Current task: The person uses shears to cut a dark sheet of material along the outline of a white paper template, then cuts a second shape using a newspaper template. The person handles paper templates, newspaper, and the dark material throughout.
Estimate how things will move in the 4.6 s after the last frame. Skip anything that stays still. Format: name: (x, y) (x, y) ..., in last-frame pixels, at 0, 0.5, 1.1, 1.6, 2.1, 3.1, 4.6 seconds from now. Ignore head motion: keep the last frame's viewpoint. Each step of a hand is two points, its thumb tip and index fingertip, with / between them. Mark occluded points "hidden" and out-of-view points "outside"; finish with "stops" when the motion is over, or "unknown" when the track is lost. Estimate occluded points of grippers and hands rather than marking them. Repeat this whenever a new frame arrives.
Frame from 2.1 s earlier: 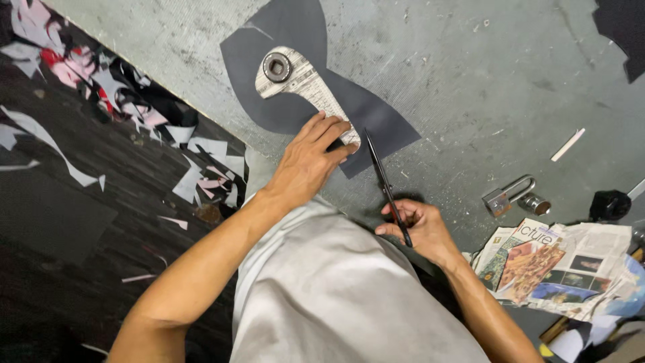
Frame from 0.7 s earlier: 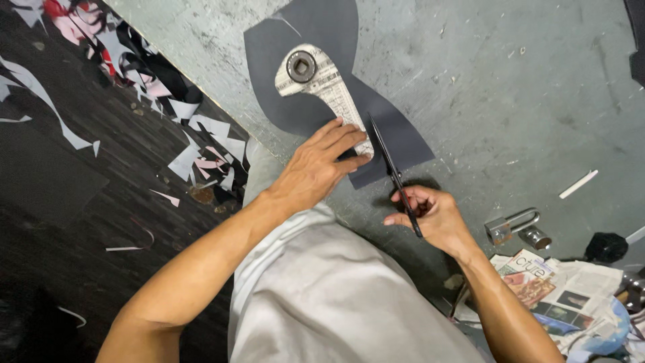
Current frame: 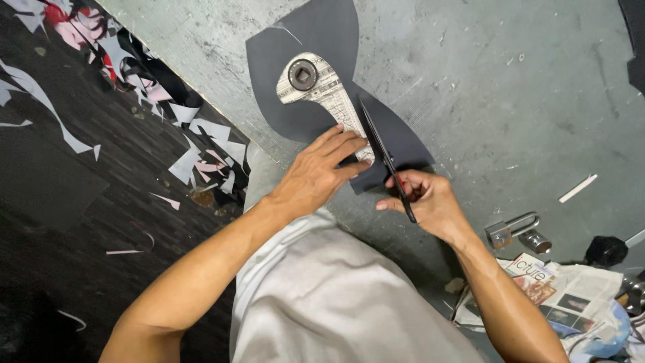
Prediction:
shears with red and black handles: (389, 163) (385, 154) (380, 131) (380, 116) (374, 107) (376, 87) (355, 230)
dark grey sheet of material: (326, 86) (326, 88) (321, 83) (320, 84) (320, 83) (312, 107) (315, 106)
dark offcut with triangular end: hidden hidden hidden hidden hidden (360, 22) (415, 243)
right hand: (379, 203)/(389, 188) (373, 194)/(383, 179) (373, 179)/(382, 163) (380, 163)/(387, 147) (371, 157)/(379, 139) (365, 127)/(382, 115) (327, 256)/(334, 245)

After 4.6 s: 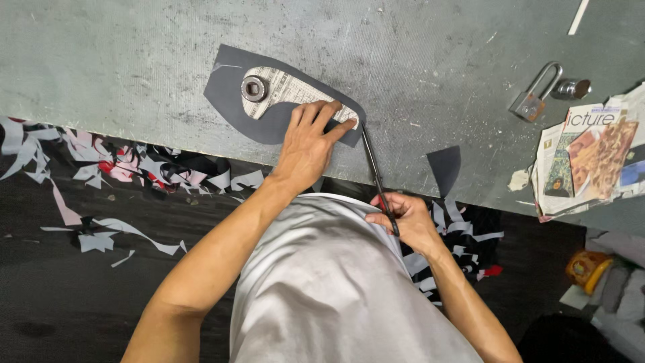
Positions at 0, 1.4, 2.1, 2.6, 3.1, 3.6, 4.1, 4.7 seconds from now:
shears with red and black handles: (380, 185) (327, 177) (596, 94) (391, 85) (372, 96) (421, 174) (408, 167) (407, 166)
shiny chrome socket: (571, 89) hidden (569, 92) (380, 101) (354, 109) stops
left hand: (330, 140)/(351, 120) (335, 135)/(357, 115) (343, 142)/(350, 114) (342, 148)/(349, 118) (343, 155)/(345, 125) (329, 150)/(320, 139) (332, 141)/(317, 128) (334, 143)/(319, 130)
right hand: (368, 218)/(371, 207) (302, 193)/(303, 192) (559, 101)/(603, 82) (375, 115)/(394, 75) (366, 140)/(386, 94) (438, 211)/(430, 192) (426, 204)/(417, 184) (421, 203)/(416, 184)

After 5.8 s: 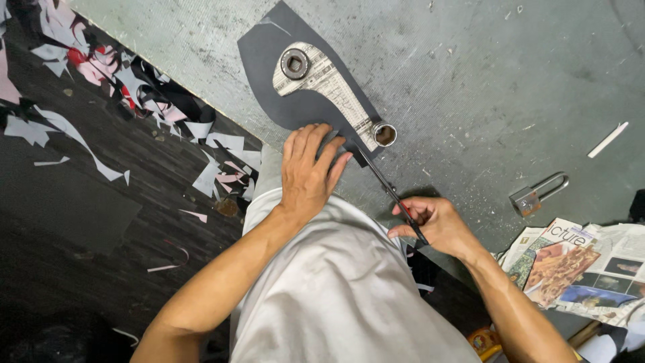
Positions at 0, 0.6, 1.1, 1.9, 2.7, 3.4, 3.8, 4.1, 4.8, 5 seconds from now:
shears with red and black handles: (390, 192) (385, 183) (381, 180) (380, 176) (378, 171) (376, 162) (378, 159) (377, 155) (379, 137) (384, 130)
dark grey sheet of material: (307, 96) (308, 95) (307, 96) (307, 95) (306, 95) (303, 90) stops
left hand: (348, 158)/(340, 138) (347, 158)/(341, 140) (346, 158)/(339, 138) (305, 126)/(284, 92) (304, 133)/(281, 93) (301, 131)/(276, 90) stops
right hand: (391, 233)/(395, 217) (387, 228)/(391, 212) (382, 224)/(388, 208) (378, 220)/(384, 205) (377, 213)/(387, 199) (379, 210)/(386, 194) (384, 203)/(392, 188) (384, 199)/(394, 188) (388, 182)/(407, 172) (396, 171)/(406, 155)

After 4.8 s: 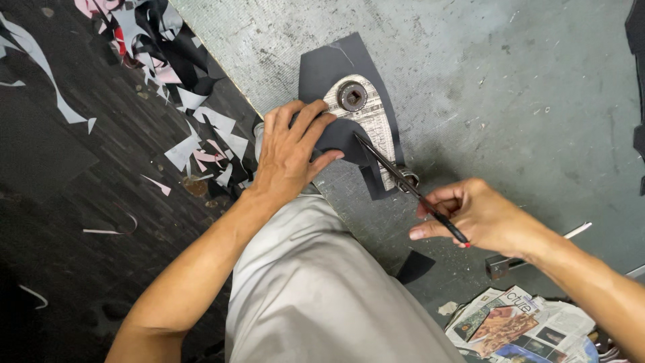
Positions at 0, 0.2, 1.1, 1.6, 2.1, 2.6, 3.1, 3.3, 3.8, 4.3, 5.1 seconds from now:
shears with red and black handles: (410, 188) (416, 182) (419, 146) (415, 141) (410, 134) (401, 130) (371, 193) (350, 194) (344, 194) (337, 200) (313, 184)
dark grey sheet of material: (354, 121) (354, 121) (355, 121) (355, 122) (355, 121) (354, 121) (357, 121) (360, 121) (359, 116) (362, 114) (369, 107)
long dark offcut with white backing: hidden hidden hidden hidden hidden hidden (333, 159) (325, 153) (321, 150) (321, 146) (309, 130)
left hand: (338, 159)/(331, 118) (339, 159)/(332, 117) (339, 160)/(329, 116) (339, 161)/(329, 112) (338, 161)/(328, 113) (337, 161)/(327, 114) (324, 146)/(326, 113) (300, 128)/(326, 103) (300, 122)/(325, 96) (288, 111)/(328, 90) (310, 80)/(309, 67)
right hand: (410, 233)/(426, 227) (420, 226)/(427, 210) (441, 193)/(441, 170) (438, 185)/(438, 161) (436, 177)/(430, 152) (429, 172)/(425, 147) (370, 234)/(380, 223) (346, 242)/(349, 226) (333, 232)/(339, 217) (319, 230)/(328, 216) (287, 217)/(300, 207)

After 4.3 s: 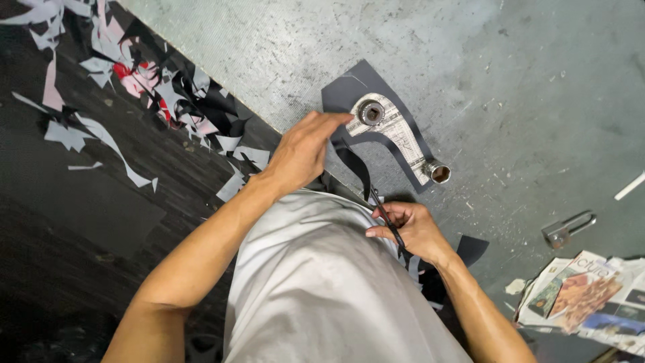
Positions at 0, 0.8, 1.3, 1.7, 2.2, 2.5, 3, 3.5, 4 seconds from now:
shears with red and black handles: (378, 203) (354, 194) (338, 191) (325, 188) (311, 183) (304, 171) (299, 159) (292, 143) (304, 120)
dark grey sheet of material: (382, 127) (385, 122) (387, 122) (389, 122) (390, 123) stops
long dark offcut with white backing: (354, 161) (341, 150) (339, 141) (333, 141) (322, 133) (319, 127) (322, 115) (322, 101) (328, 82)
left hand: (320, 140)/(349, 116) (332, 111)/(329, 101) (332, 104)/(332, 98) (330, 105)/(335, 93) (329, 94)/(334, 91) (326, 91)/(332, 83) (329, 86)/(345, 72) (335, 69)/(350, 67) (338, 69)/(348, 70)
right hand: (368, 233)/(373, 219) (338, 227)/(347, 216) (316, 221)/(325, 212) (298, 212)/(307, 205) (280, 193)/(291, 187) (275, 180)/(286, 174) (266, 162)/(277, 159) (259, 139)/(271, 140) (259, 116)/(273, 121)

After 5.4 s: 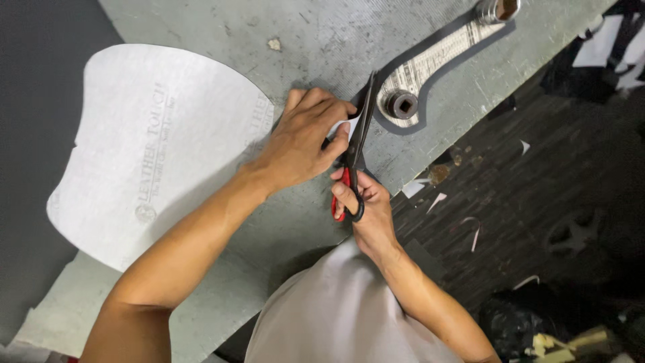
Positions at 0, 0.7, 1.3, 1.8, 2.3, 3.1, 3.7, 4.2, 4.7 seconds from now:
shears with red and black handles: (356, 151) (519, 93) outside outside (457, 0) (446, 0) outside outside outside
dark metal socket with square hole: (402, 104) (402, 104) (406, 105) (409, 94) (408, 95) (412, 94) (416, 93) stops
long dark offcut with white backing: (345, 129) (265, 239) (353, 271) (353, 271) (353, 271) (353, 271) (353, 271) (353, 271) hidden
left hand: (348, 128)/(350, 116) (275, 244)/(253, 226) (441, 102)/(391, 110) (422, 93)/(393, 106) (419, 94)/(390, 107) (417, 95)/(390, 109) (420, 94)/(393, 112) stops
right hand: (334, 189)/(333, 181) (504, 164)/(506, 134) outside outside outside outside outside outside outside

